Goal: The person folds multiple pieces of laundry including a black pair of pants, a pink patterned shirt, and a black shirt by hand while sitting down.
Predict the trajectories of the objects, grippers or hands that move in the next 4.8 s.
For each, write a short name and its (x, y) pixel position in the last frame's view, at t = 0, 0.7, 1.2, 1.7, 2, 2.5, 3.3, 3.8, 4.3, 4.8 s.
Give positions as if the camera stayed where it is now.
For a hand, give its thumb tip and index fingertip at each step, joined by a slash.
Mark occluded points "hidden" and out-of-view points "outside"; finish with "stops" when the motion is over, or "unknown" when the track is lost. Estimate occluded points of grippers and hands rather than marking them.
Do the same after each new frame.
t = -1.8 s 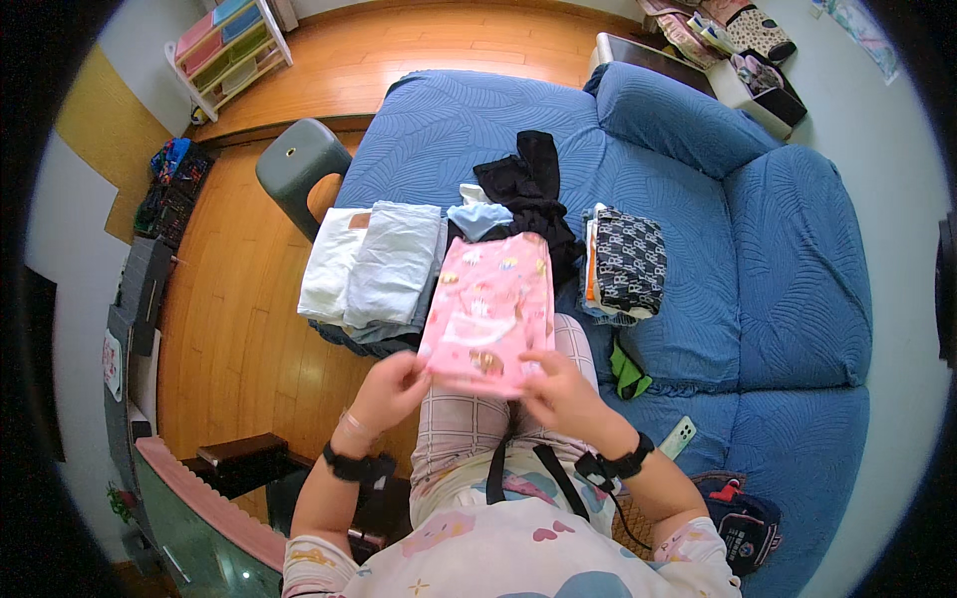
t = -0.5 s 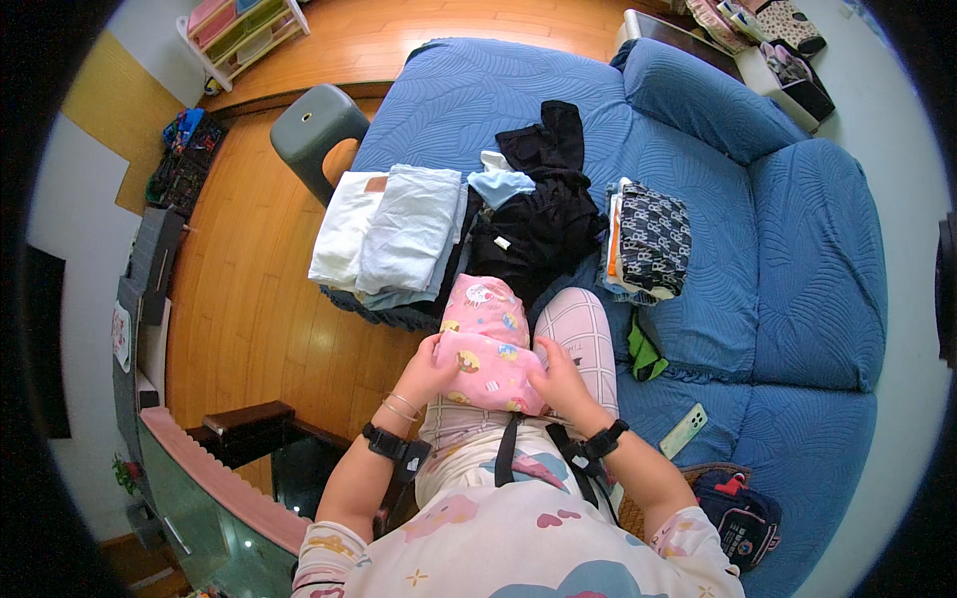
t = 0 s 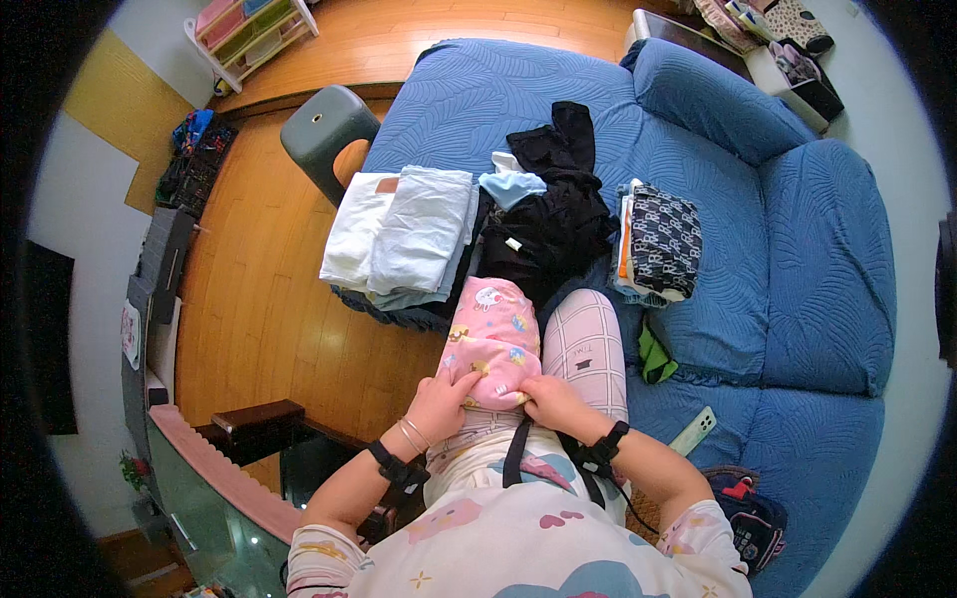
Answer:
pink patterned shirt: (492, 344) (481, 383) (487, 371) (482, 369) (477, 357) (584, 312) (673, 233) stops
left hand: (461, 404)/(475, 374) (436, 384)/(435, 376) (460, 349)/(447, 334) (449, 353)/(455, 354) (435, 329)/(454, 321) (577, 323)/(581, 295) (637, 280)/(644, 249) (598, 272)/(588, 251) (535, 222)/(526, 227) (541, 288)/(549, 280)
right hand: (528, 402)/(526, 394) (524, 394)/(519, 397) (526, 389)/(533, 369) (520, 386)/(517, 377) (521, 382)/(508, 373) (601, 354)/(589, 324) (678, 284)/(690, 271) (628, 265)/(643, 237) (627, 289)/(641, 256) (566, 308)/(596, 260)

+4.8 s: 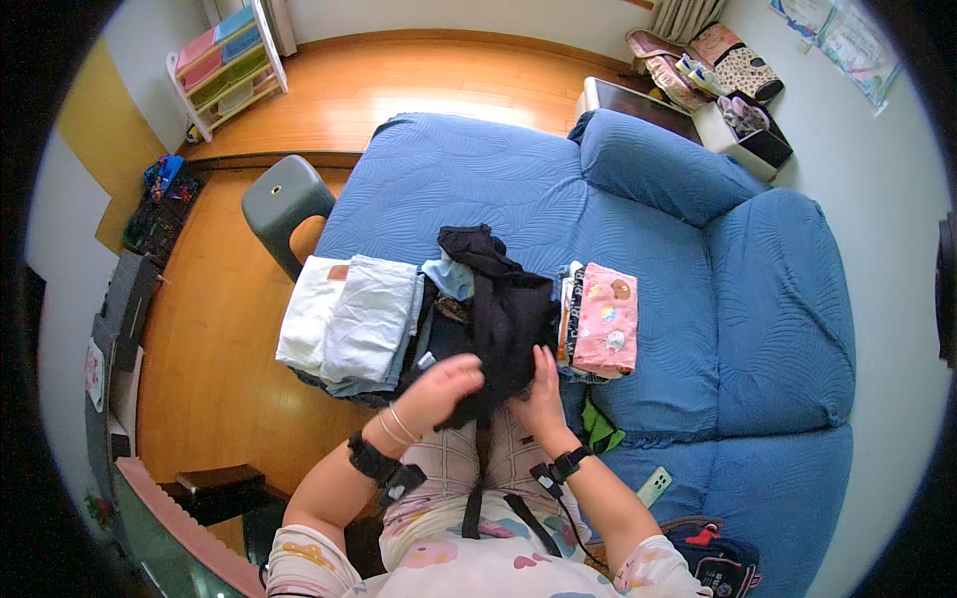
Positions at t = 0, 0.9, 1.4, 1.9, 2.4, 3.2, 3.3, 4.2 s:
black pants: (501, 332) (428, 409) (420, 416) (434, 424) (520, 396) (570, 393) (570, 395) (576, 409)
left hand: (479, 383)/(487, 374) (330, 399)/(321, 380) (331, 423)/(326, 404) (349, 383)/(344, 358) (422, 412)/(416, 404) (503, 403)/(510, 409) (502, 401)/(510, 407) (528, 433)/(540, 443)
right hand: (509, 393)/(536, 348) (496, 466)/(500, 436) (447, 424)/(450, 413) (489, 459)/(494, 463) (606, 417)/(602, 376) (647, 427)/(650, 393) (648, 427)/(650, 394) (654, 436)/(653, 406)

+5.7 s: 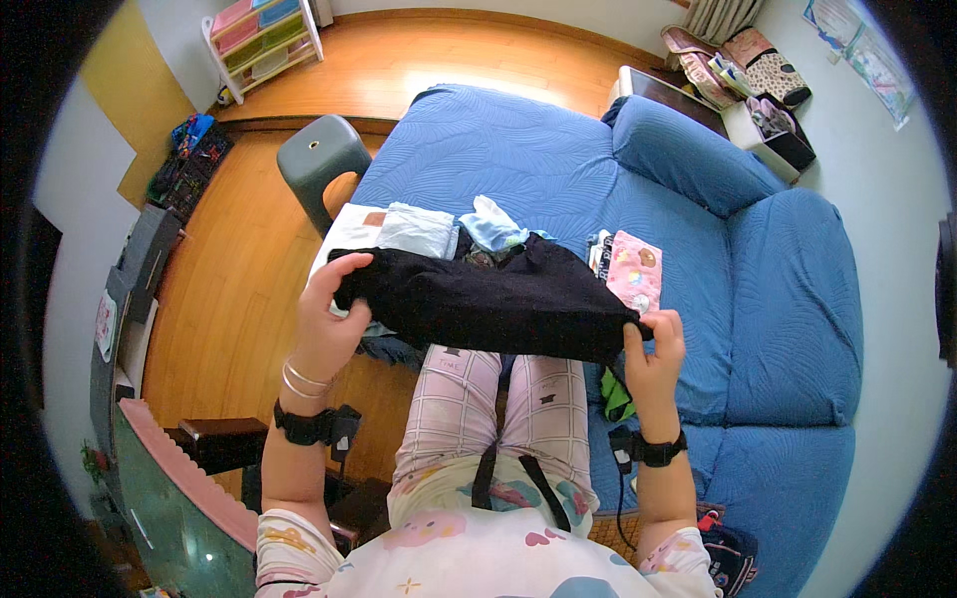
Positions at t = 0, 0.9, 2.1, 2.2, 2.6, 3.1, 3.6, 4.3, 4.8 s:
black pants: (493, 305) (517, 357) (445, 329) (448, 327) (446, 333) (451, 333) (451, 330) (457, 343) (450, 344)
left hand: (358, 299)/(366, 265) (409, 372)/(407, 348) (386, 390)/(394, 340) (420, 405)/(430, 358) (439, 383)/(444, 367) (418, 347)/(424, 330) (396, 322)/(399, 306) (382, 332)/(389, 317) (381, 330)/(386, 317)
right hand: (626, 329)/(636, 326) (624, 346)/(630, 347) (456, 399)/(452, 386) (451, 393)/(448, 378) (500, 343)/(514, 329) (515, 320)/(527, 318) (532, 321)/(529, 314) (524, 360)/(522, 358) (508, 363)/(508, 356)

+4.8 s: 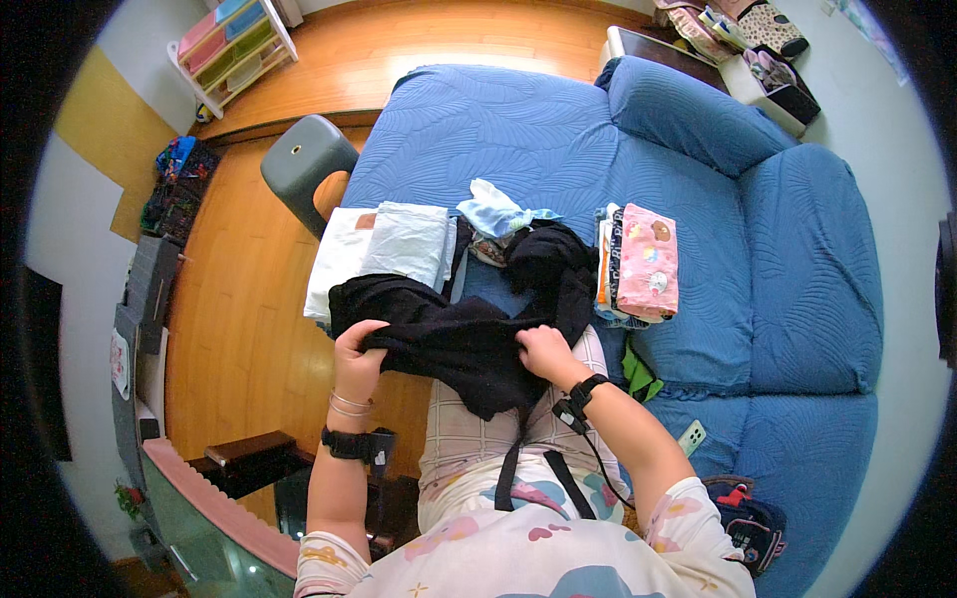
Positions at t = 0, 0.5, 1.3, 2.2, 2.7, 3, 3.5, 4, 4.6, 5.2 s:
black pants: (461, 344) (447, 343) (480, 356) (475, 298) (469, 319) (475, 316) (481, 307) (493, 307) (502, 328) (502, 326)
left hand: (385, 342)/(388, 328) (372, 339)/(375, 324) (366, 331)/(364, 320) (340, 300)/(343, 284) (452, 368)/(461, 343) (510, 390)/(521, 377) (499, 348)/(513, 327) (489, 338)/(501, 319) (488, 337)/(499, 319) (480, 342)/(492, 323)
right hand: (524, 353)/(523, 345) (529, 330)/(529, 328) (632, 408)/(655, 400) (585, 410)/(593, 412) (567, 423)/(572, 417) (565, 424)/(574, 420) (587, 398)/(598, 395) (583, 436)/(592, 433) (605, 398)/(610, 386) (605, 391)/(605, 384)

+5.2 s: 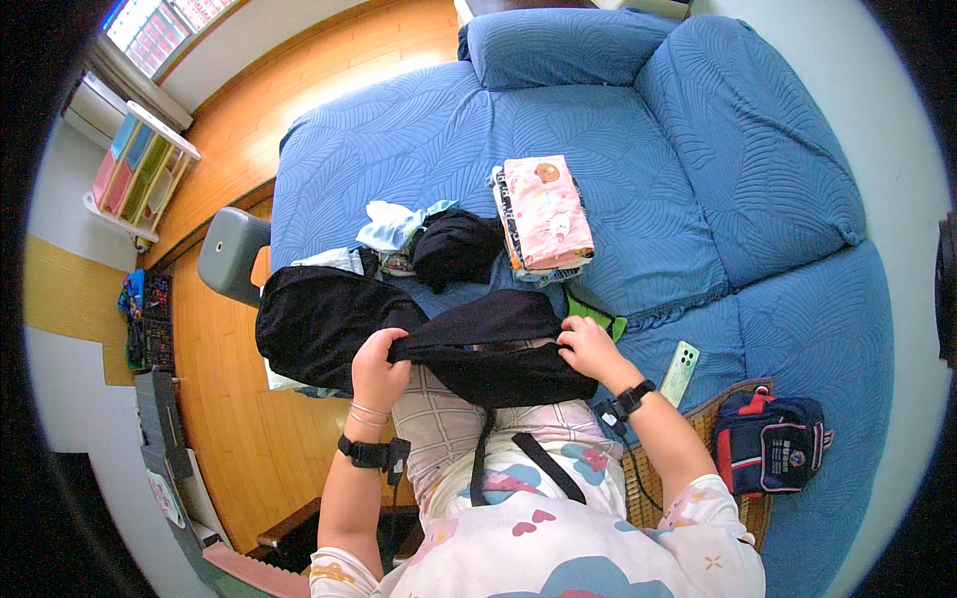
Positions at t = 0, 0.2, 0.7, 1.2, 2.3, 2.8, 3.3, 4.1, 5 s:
black pants: (423, 332) (423, 331) (411, 316) (402, 322) (385, 327) (430, 339) (431, 339) (407, 342) (411, 340)
left hand: (401, 356)/(402, 335) (402, 357)/(404, 335) (416, 361)/(424, 338) (376, 364)/(375, 352) (301, 364)/(296, 356) (420, 396)/(408, 372) (544, 402)/(566, 386) (499, 382)/(491, 375) (547, 366)/(544, 386)
right hand: (563, 351)/(560, 344) (558, 340)/(557, 336) (649, 288)/(648, 276) (666, 305)/(662, 293) (662, 309)/(658, 304) (652, 362)/(649, 357) (633, 357)/(638, 357) (537, 398)/(536, 382) (567, 341)/(565, 332)

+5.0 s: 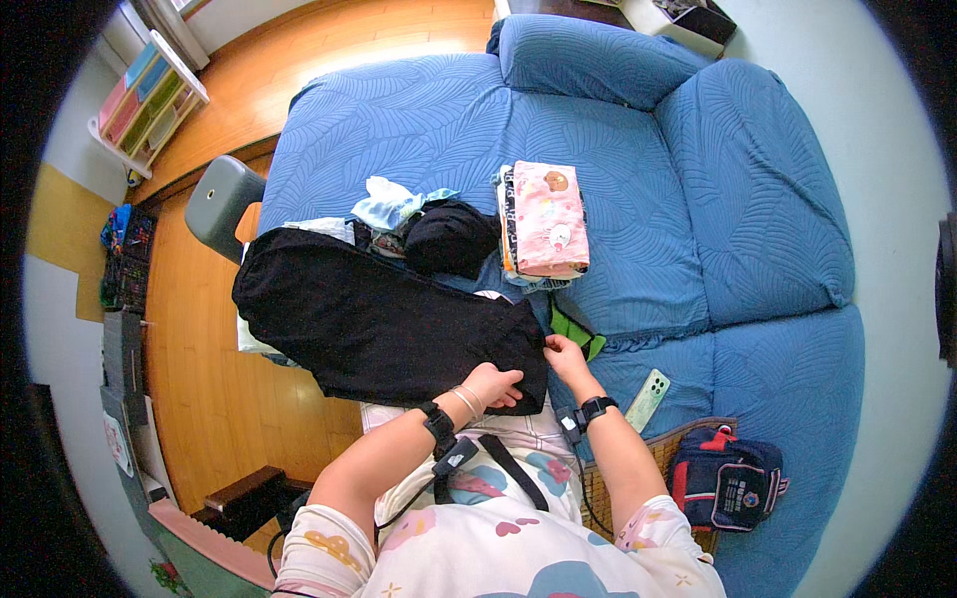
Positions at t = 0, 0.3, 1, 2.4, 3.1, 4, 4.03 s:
left hand: (522, 372)/(516, 391) (505, 381)/(507, 397) (506, 392)/(506, 412) (481, 369)/(478, 352) (488, 365)/(488, 362) (487, 368)/(475, 358) (487, 367)/(476, 356)
right hand: (543, 350)/(542, 341) (549, 349)/(548, 341) (550, 329)/(541, 325) (526, 329)/(531, 324) (500, 333)/(509, 329) (540, 332)/(538, 330) (544, 332)/(541, 329)

